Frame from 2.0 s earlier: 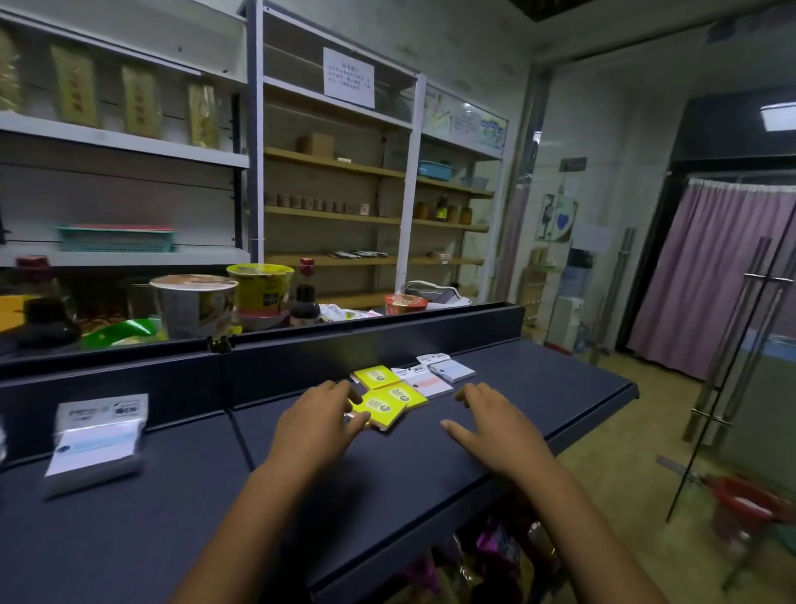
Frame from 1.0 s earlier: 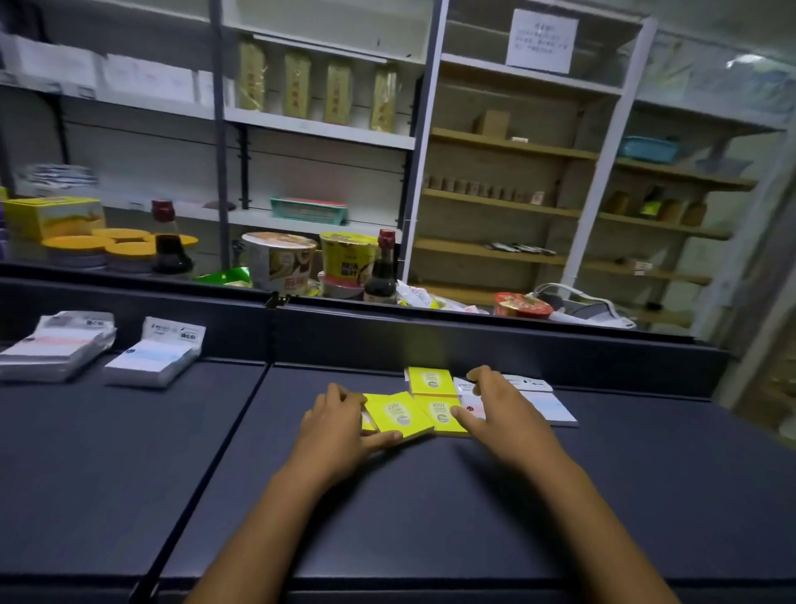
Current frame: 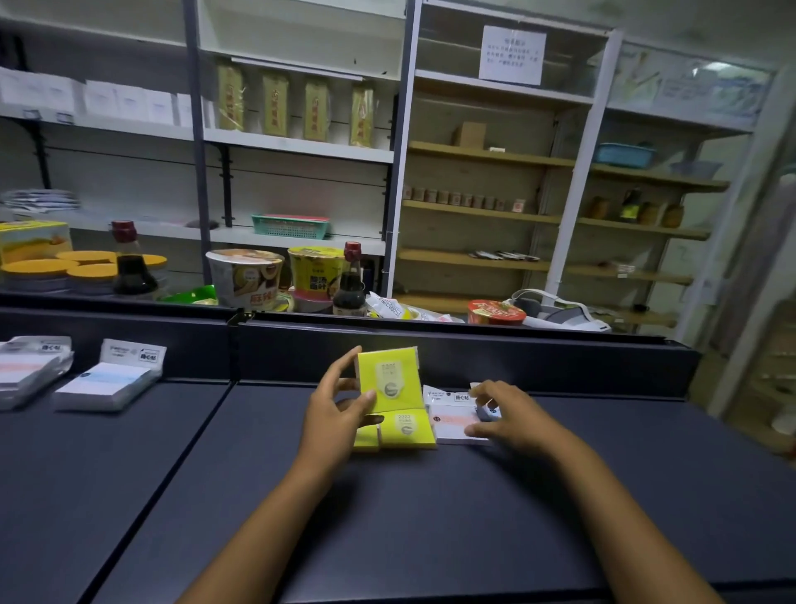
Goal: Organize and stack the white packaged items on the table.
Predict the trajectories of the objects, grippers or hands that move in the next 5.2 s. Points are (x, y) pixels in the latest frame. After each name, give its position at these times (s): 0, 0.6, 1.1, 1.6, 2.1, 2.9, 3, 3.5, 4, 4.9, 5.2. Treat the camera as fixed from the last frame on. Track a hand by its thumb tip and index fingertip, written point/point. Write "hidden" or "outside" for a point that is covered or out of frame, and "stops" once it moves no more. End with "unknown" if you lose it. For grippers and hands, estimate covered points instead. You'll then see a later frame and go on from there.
yellow sticky note pad: (389, 379) (382, 380) (361, 397) (32, 532) outside outside outside outside outside outside outside
white note pack with pink stripe: (453, 417) (460, 412) (474, 406) (289, 488) outside outside outside outside outside outside outside
left hand: (373, 394)/(362, 348) (364, 393)/(352, 348) (342, 413)/(322, 363) (5, 559)/outside outside outside outside outside outside outside outside
right hand: (465, 430)/(468, 395) (463, 443)/(474, 399) (485, 449)/(500, 390) (314, 547)/(319, 505) outside outside outside outside/(4, 337) (7, 367)/(19, 357) outside outside

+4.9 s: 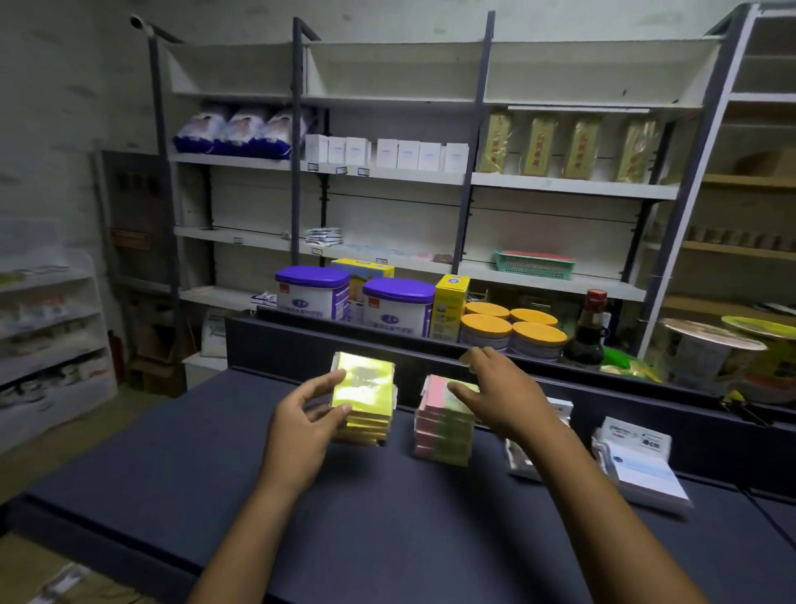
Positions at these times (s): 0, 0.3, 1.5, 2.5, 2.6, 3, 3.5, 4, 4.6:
left hand: (349, 408)/(346, 372) (352, 392)/(352, 365) (633, 490)/(612, 463) outside outside outside outside outside outside
right hand: (447, 379)/(461, 356) (422, 356)/(435, 336) (707, 496)/(725, 469) outside outside outside outside outside outside

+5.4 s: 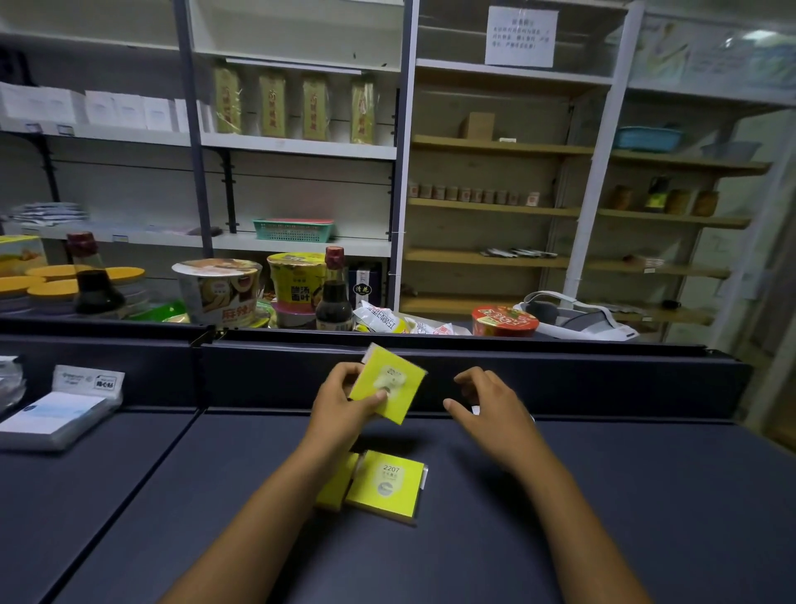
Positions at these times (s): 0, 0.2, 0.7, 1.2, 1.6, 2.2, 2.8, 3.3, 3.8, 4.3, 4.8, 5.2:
yellow sticky note pad: (388, 384) (387, 375) (402, 376) (390, 369) (328, 385) outside hidden outside outside outside outside outside
white note pack with blue stripe: (501, 440) (501, 440) (514, 440) (494, 423) (450, 403) (92, 560) outside outside outside outside outside outside
left hand: (384, 393)/(373, 375) (384, 387)/(374, 372) (389, 397)/(386, 376) (377, 391)/(372, 372) (307, 415)/(298, 393) outside unknown
right hand: (446, 397)/(455, 376) (459, 391)/(467, 373) (500, 437)/(536, 440) (496, 434)/(508, 403) (475, 441)/(477, 388) outside/(139, 551) outside outside outside outside outside outside

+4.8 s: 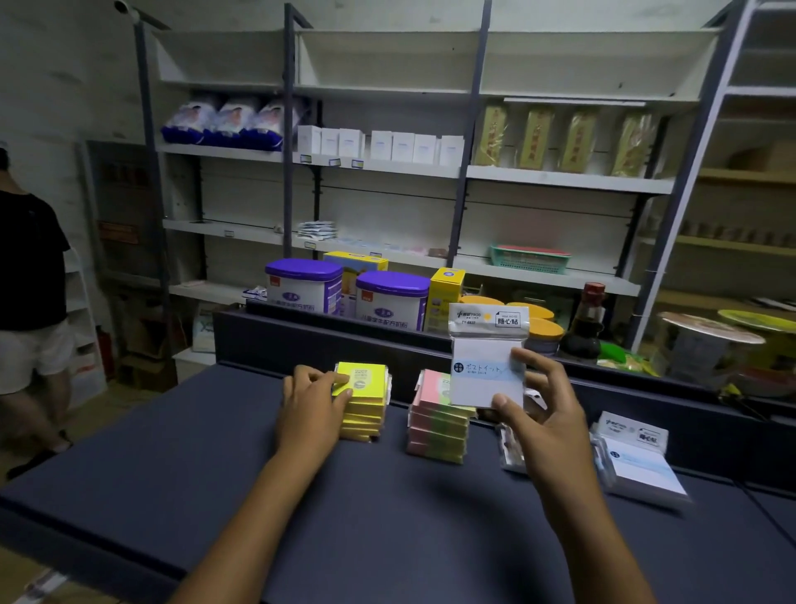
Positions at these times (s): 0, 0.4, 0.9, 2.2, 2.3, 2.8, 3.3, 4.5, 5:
white note pack with blue stripe: (488, 359) (583, 369) (714, 421) (638, 447) stops
left hand: (348, 386)/(344, 373) (457, 389)/(446, 374) (611, 435)/(586, 409) outside/(772, 465) outside outside outside outside outside
right hand: (496, 398)/(512, 354) (594, 410)/(616, 363) (730, 457)/(748, 415) outside outside outside outside outside outside

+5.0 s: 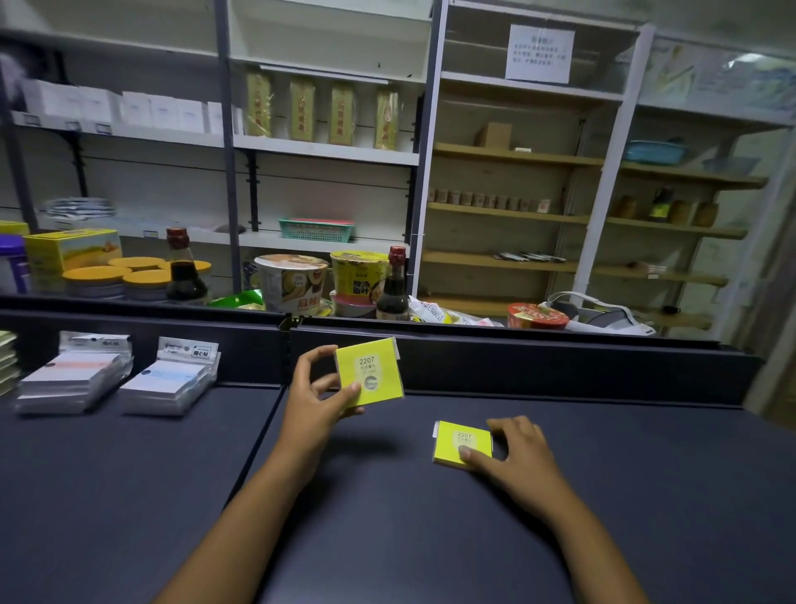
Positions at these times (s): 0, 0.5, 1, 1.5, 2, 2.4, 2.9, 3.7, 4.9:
yellow sticky note pad: (369, 371) (373, 380) (317, 407) outside outside outside outside outside hidden
yellow sticky note pad: (463, 445) (462, 435) (444, 441) (149, 516) outside outside outside outside outside
left hand: (360, 384)/(338, 352) (360, 405)/(344, 358) (306, 438)/(283, 386) outside outside outside outside outside outside
right hand: (464, 449)/(484, 424) (455, 461)/(476, 413) (462, 470)/(472, 405) (186, 554)/(165, 510) outside outside outside outside outside

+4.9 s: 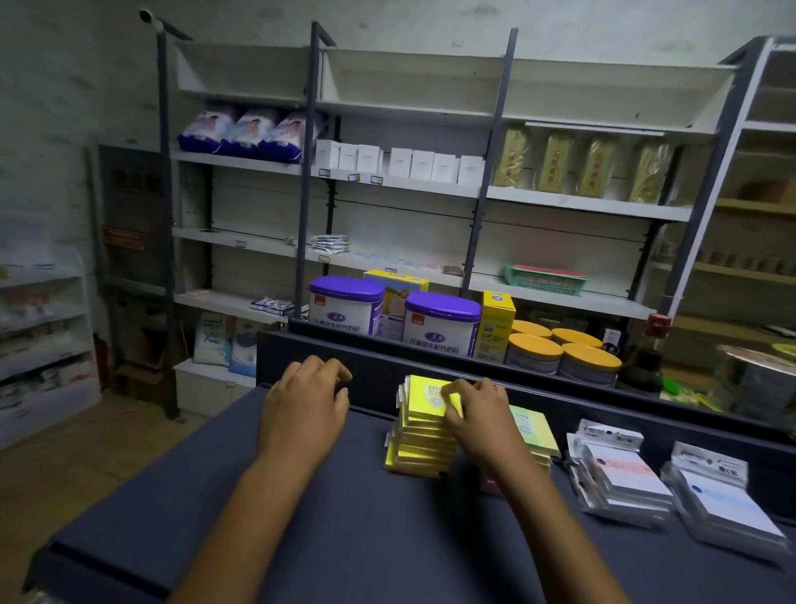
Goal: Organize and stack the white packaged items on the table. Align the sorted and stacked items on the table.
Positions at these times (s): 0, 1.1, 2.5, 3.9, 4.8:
stack of white note packs with blue stripe: (725, 506) (725, 506) (728, 503) (748, 497) (794, 463)
left hand: (343, 383)/(346, 367) (676, 477)/(660, 465) (729, 498)/(691, 483) (723, 505)/(721, 474) (788, 508)/(742, 464)
right hand: (446, 401)/(443, 383) (752, 517)/(747, 477) (766, 506)/(763, 519) (782, 526)/(758, 481) outside

